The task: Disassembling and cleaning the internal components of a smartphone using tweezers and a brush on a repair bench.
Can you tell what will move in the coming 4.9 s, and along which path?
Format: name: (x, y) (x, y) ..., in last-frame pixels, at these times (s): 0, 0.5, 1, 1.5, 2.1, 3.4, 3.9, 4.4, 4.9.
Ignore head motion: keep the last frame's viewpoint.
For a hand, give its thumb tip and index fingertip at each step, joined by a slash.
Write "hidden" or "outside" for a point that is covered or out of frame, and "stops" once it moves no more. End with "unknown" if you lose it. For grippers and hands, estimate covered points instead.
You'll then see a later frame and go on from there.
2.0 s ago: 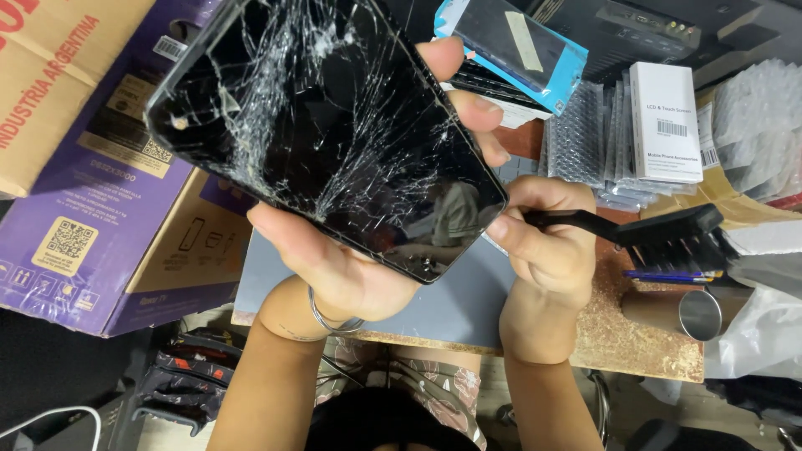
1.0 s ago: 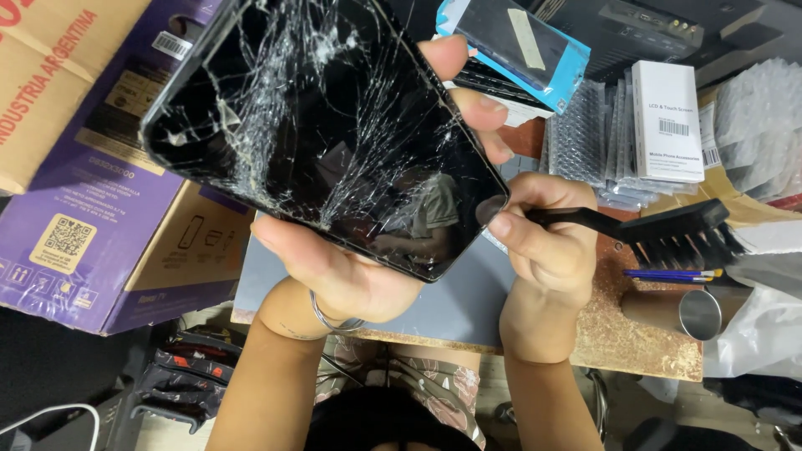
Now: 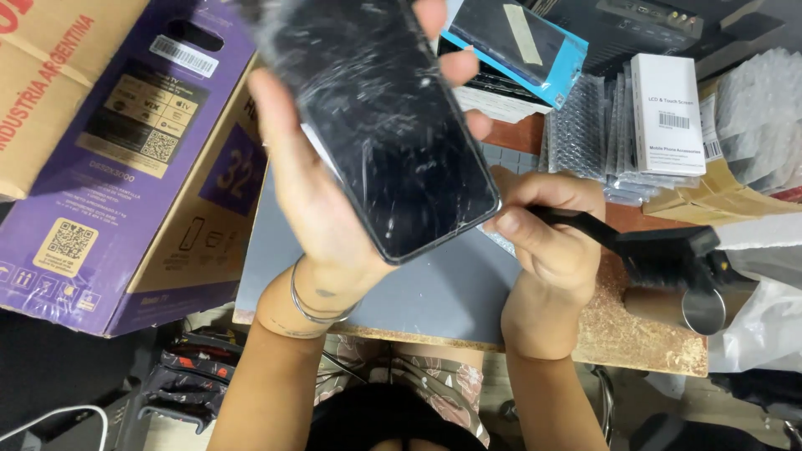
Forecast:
cracked black smartphone: (373, 119) (523, 151) (581, 149) (559, 211) (495, 180) (482, 180) (494, 204) (501, 197) (503, 226)
black cleaning brush: (620, 241) (675, 348) (659, 333) (627, 302) (662, 257) (636, 243) hidden hidden hidden
left hand: (254, 79)/(413, 12) (454, 87)/(558, 98) (523, 143)/(510, 113) (547, 200)/(576, 195) (551, 238)/(572, 231) (551, 228)/(562, 217) (513, 234)/(549, 217) (524, 215)/(559, 204) (474, 213)/(543, 225)
right hand: (500, 215)/(499, 219) (600, 256)/(596, 223) (619, 229)/(602, 201) (566, 246)/(605, 166) (663, 272)/(663, 241) (632, 260)/(655, 231) (470, 169)/(476, 179) (493, 169)/(480, 187) (504, 157)/(505, 163)

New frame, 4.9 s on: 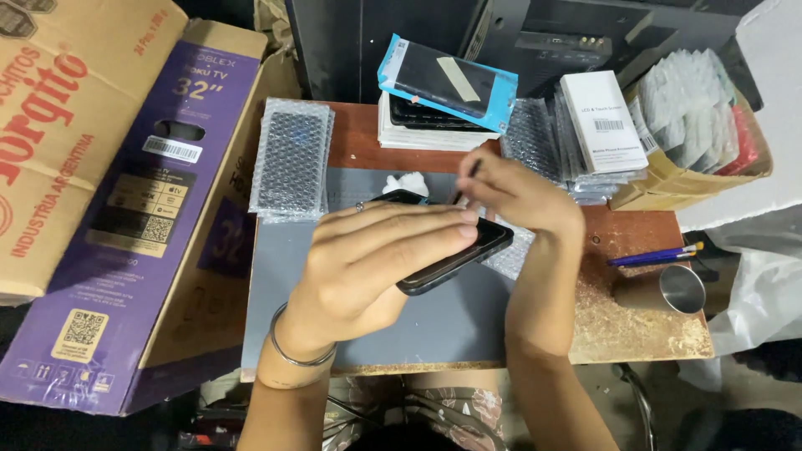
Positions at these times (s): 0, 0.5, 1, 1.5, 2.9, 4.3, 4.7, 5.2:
cracked black smartphone: (436, 241) (444, 247) (434, 246) (446, 252) (462, 294) (443, 324) (441, 328) (443, 322)
metal tweezers: (466, 183) (670, 266) (654, 312) (657, 279) (635, 336) (592, 358) (588, 358) (580, 354)
left hand: (409, 234)/(469, 234) (428, 256)/(481, 245) (444, 265)/(489, 256) (457, 271)/(500, 261) (438, 273)/(480, 275) (439, 331)/(457, 316) (433, 324)/(448, 317) (438, 322)/(442, 306)
right hand: (459, 182)/(462, 188) (730, 281)/(721, 265) (549, 252)/(584, 220) (664, 284)/(674, 276) (655, 350)/(578, 309) (620, 360)/(547, 359) (612, 344)/(545, 358) (572, 347)/(529, 355)

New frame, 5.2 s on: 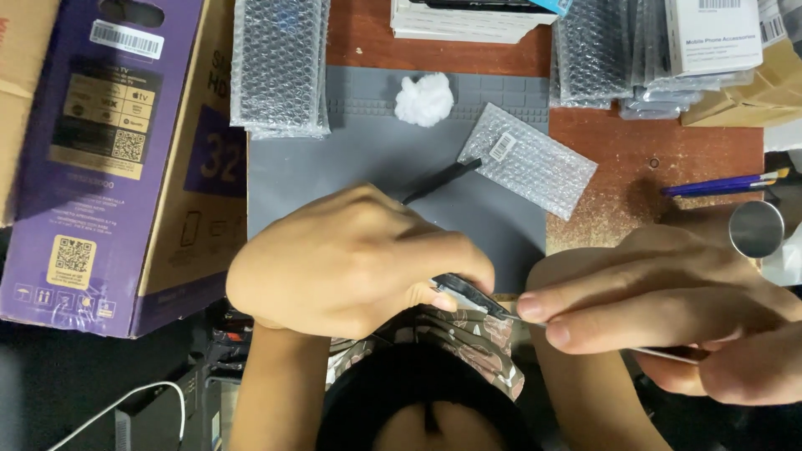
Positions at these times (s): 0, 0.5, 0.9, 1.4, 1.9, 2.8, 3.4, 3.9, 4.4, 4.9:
cracked black smartphone: (469, 296) (462, 308) (462, 321) (461, 316) (467, 314) (476, 318) (482, 310) (476, 297) (478, 309) (465, 308)
metal tweezers: (652, 352) (670, 374) (673, 348) (685, 315) (718, 299) (709, 302) (707, 301) (718, 263) (708, 243) (716, 259)
left hand: (462, 294)/(470, 278) (454, 299)/(471, 294) (454, 319)/(474, 307) (455, 316)/(471, 304) (414, 266)/(480, 296) (414, 266)/(490, 305) (422, 257)/(500, 301) (438, 263)/(495, 290) (405, 267)/(489, 302) (402, 262)/(481, 297)
right hand: (639, 338)/(579, 344) (771, 424)/(648, 381) (667, 337)/(590, 345) (630, 298)/(759, 336) (745, 301)/(758, 317) (661, 317)/(713, 318) (670, 322)/(707, 312) (670, 270)/(709, 282) (652, 278)/(677, 263) (660, 299)/(692, 283)

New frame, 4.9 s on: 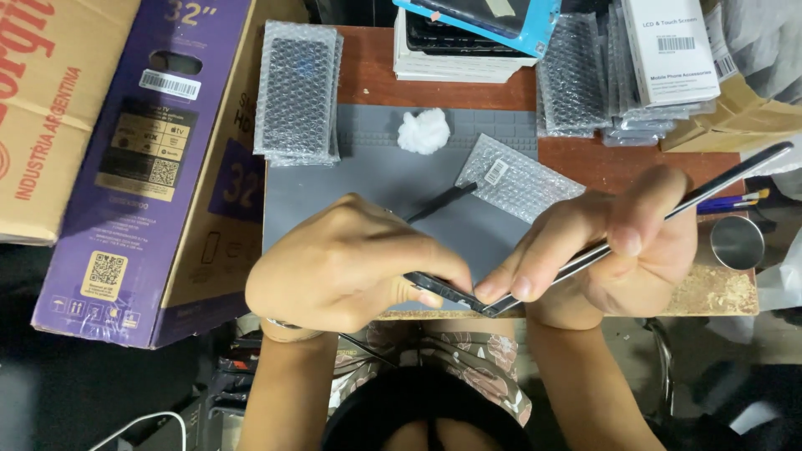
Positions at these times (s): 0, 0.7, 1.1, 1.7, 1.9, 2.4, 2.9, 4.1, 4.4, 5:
cracked black smartphone: (446, 292) (445, 276) (442, 272) (442, 271) (426, 249) (389, 235) (376, 255) (395, 288) (422, 294) (429, 277)
metal tweezers: (634, 232) (628, 203) (626, 196) (623, 187) (618, 184) (684, 299) (450, 282) (635, 367) (654, 399) (645, 356)
left hand: (393, 255)/(459, 280) (401, 246)/(458, 267) (401, 238)/(450, 260) (412, 237)/(450, 256) (402, 244)/(440, 235) (371, 237)/(403, 218) (378, 263)/(403, 247) (381, 283)/(427, 273) (400, 281)/(448, 280) (400, 246)/(444, 260)
right hand: (599, 270)/(616, 250) (602, 234)/(614, 220) (599, 224)/(612, 217) (599, 218)/(604, 212) (590, 225)/(603, 222) (720, 281)/(669, 306) (444, 299)/(434, 288) (623, 343)/(648, 356) (628, 367)/(658, 380) (632, 367)/(657, 329)

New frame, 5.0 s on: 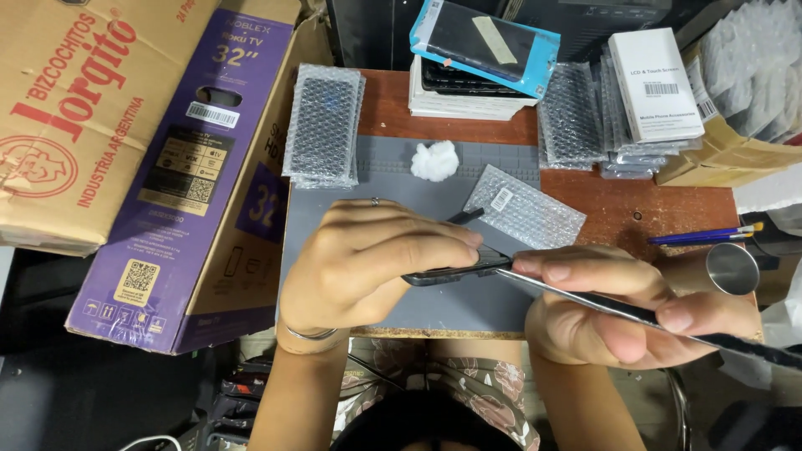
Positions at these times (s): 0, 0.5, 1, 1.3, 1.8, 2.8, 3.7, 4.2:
cracked black smartphone: (454, 266) (451, 260) (450, 270) (452, 269) (411, 237) (429, 233) (446, 245) (444, 266)
black cleaning brush: (464, 218) (464, 218) (464, 218) (464, 218) (464, 218) (558, 243) (569, 257) (585, 276)
metal tweezers: (645, 316) (631, 318) (637, 311) (647, 288) (580, 270) (486, 246) stops
left hand: (429, 238)/(467, 252) (430, 233)/(462, 245) (435, 251)/(462, 252) (429, 256)/(462, 254) (394, 227)/(423, 225) (419, 231)/(433, 222) (444, 243)/(455, 231) (432, 260)/(450, 251)
right hand: (637, 342)/(659, 314) (614, 336)/(644, 316) (629, 329)/(644, 310) (694, 318)/(671, 290) (453, 243)/(467, 239) (611, 240)/(588, 242) (623, 257)/(597, 255) (637, 269)/(613, 270)

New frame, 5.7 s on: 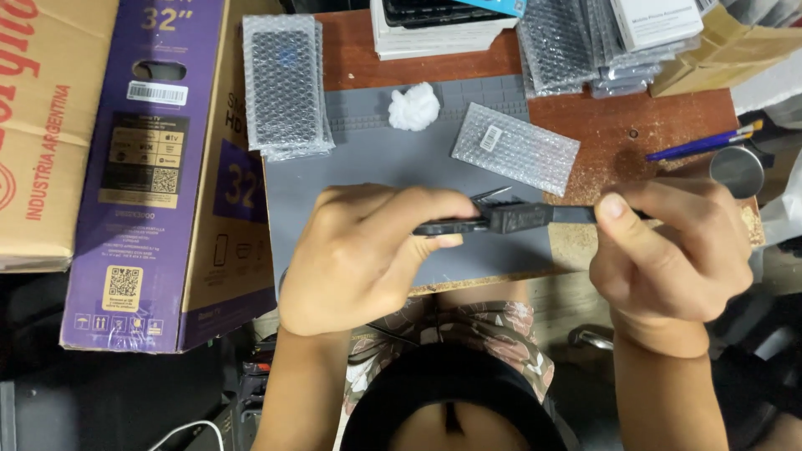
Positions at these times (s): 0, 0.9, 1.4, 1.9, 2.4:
cracked black smartphone: (451, 227) (461, 209) (462, 186) (422, 186) (405, 229)
black cleaning brush: (566, 214) (593, 196) (586, 180) (578, 179) (571, 181)
left hand: (440, 223)/(461, 211) (458, 214)/(475, 189) (460, 191)/(473, 156) (426, 194)/(430, 148) (391, 227)/(415, 212)
right hand: (620, 209)/(602, 206) (643, 199)/(625, 182) (621, 189)/(633, 168) (619, 178)/(615, 166) (606, 178)/(590, 177)

